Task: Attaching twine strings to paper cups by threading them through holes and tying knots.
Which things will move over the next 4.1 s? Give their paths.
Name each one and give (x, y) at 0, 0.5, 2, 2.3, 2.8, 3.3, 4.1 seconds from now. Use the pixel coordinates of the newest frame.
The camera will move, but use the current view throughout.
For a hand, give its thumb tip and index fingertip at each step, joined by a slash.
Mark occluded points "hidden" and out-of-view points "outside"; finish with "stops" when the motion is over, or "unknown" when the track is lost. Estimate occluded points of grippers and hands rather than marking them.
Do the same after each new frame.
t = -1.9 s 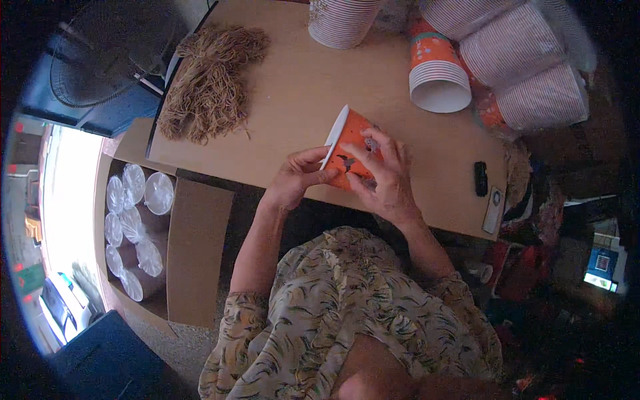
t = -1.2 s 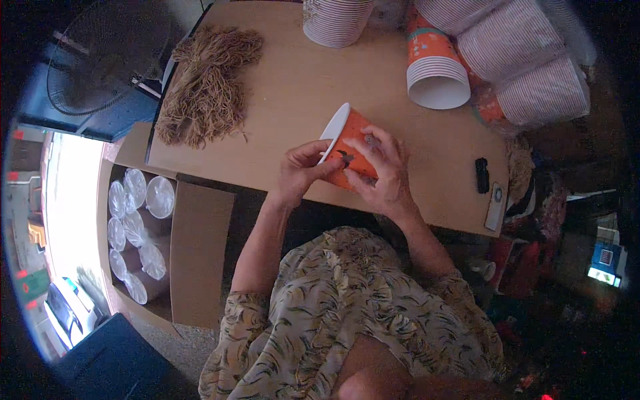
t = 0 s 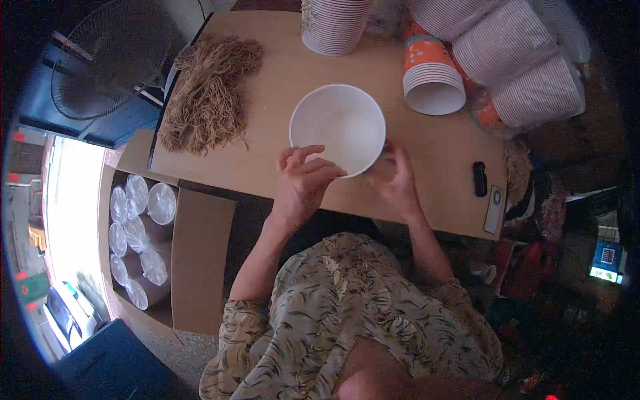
strand of brown twine: hidden hidden (304, 160) (307, 171) (311, 174) (310, 168) (277, 135)
left hand: (331, 175)/(340, 171) (286, 158)/(290, 140) (319, 192)/(319, 197) (318, 189)/(320, 192) (352, 218)/(347, 189) (335, 190)/(339, 183) (237, 52)/(233, 51)
right hand: (367, 171)/(383, 141) (346, 184)/(352, 162) (340, 197)/(340, 191) (344, 192)/(342, 197) (349, 184)/(343, 185) (348, 190)/(345, 189) (419, 211)/(415, 210)

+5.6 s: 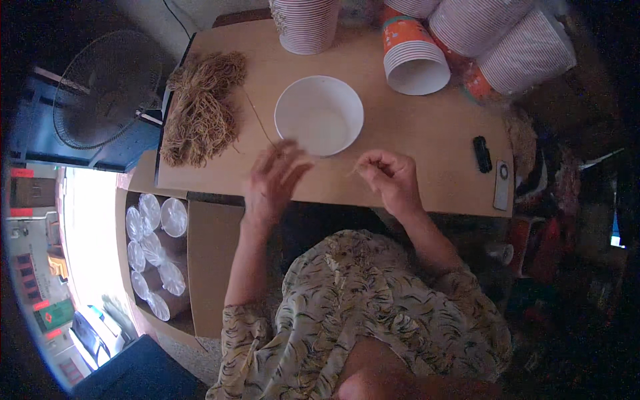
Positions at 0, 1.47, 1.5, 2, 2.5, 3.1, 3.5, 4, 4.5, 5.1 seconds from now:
orange paper cup with white interior: (319, 116) (327, 146) (327, 145) (324, 124) (310, 124) (320, 113) stops
strand of brown twine: (354, 170) (343, 180) (342, 180) (342, 164) (348, 158) (351, 169) (357, 159) (356, 150) stops
left hand: (303, 163)/(303, 153) (319, 195)/(323, 184) (320, 196)/(324, 184) (320, 172)/(335, 165) (325, 164)/(334, 156) (315, 156)/(320, 151) (350, 153)/(362, 142) (347, 146)/(346, 164) (346, 151)/(348, 164) (344, 162)/(348, 158)
right hand: (363, 169)/(359, 167) (342, 178)/(341, 179) (342, 178)/(340, 179) (347, 164)/(344, 161) (344, 169)/(344, 166) (363, 185)/(368, 185) (363, 176)/(366, 173) (376, 149)/(372, 141) (374, 151)/(373, 152) (359, 143)/(356, 146)

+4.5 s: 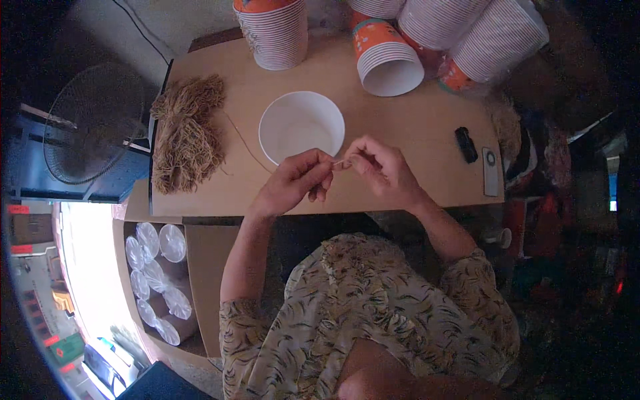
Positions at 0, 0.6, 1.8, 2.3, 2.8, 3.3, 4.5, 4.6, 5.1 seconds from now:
strand of brown twine: (338, 162) (335, 162) (324, 168) (329, 164) (331, 164) (332, 165) (330, 170) stops
left hand: (328, 163)/(332, 174) (328, 173)/(331, 168) (315, 170)/(317, 171) (320, 167)/(324, 165) (327, 170)/(327, 167) (324, 172)/(326, 170) (322, 175)/(322, 170) stops
right hand: (356, 158)/(355, 160) (340, 153)/(338, 156) (340, 170)/(336, 165) (337, 169)/(338, 165) (337, 163)/(338, 166) (341, 149)/(339, 160) (341, 164)/(336, 166) (337, 166)/(334, 169) (338, 172)/(336, 174)

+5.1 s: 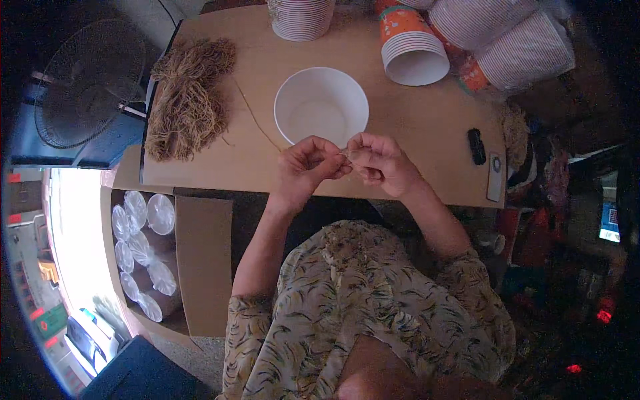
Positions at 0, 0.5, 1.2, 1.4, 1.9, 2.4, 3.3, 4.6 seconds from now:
strand of brown twine: (347, 153) (347, 152) (349, 150) (350, 149) (349, 150) (350, 150) (355, 145) (361, 150)
left hand: (339, 158)/(338, 154) (339, 156)/(339, 152) (338, 151)/(340, 150) (340, 152)/(342, 153) (348, 160)/(345, 149) (346, 156)/(344, 152) (344, 154)/(350, 143) (352, 159)/(351, 156)
right hand: (356, 154)/(352, 156) (353, 149)/(346, 152) (359, 146)/(355, 148) (360, 143)/(355, 146) (357, 145)/(355, 150) (360, 144)/(355, 149) (369, 132)/(364, 136) (369, 137)/(365, 143)

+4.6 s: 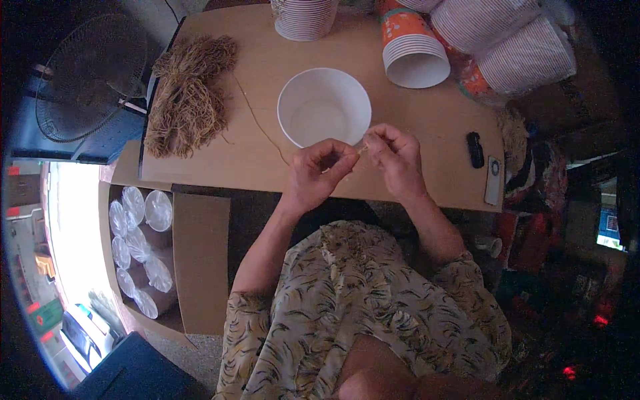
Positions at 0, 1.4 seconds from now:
orange paper cup with white interior: (324, 110) (342, 120)
strand of brown twine: (361, 150) (408, 141)
left hand: (351, 159)/(351, 156) (319, 164)/(319, 144)
right hand: (369, 138)/(365, 144) (451, 136)/(440, 131)

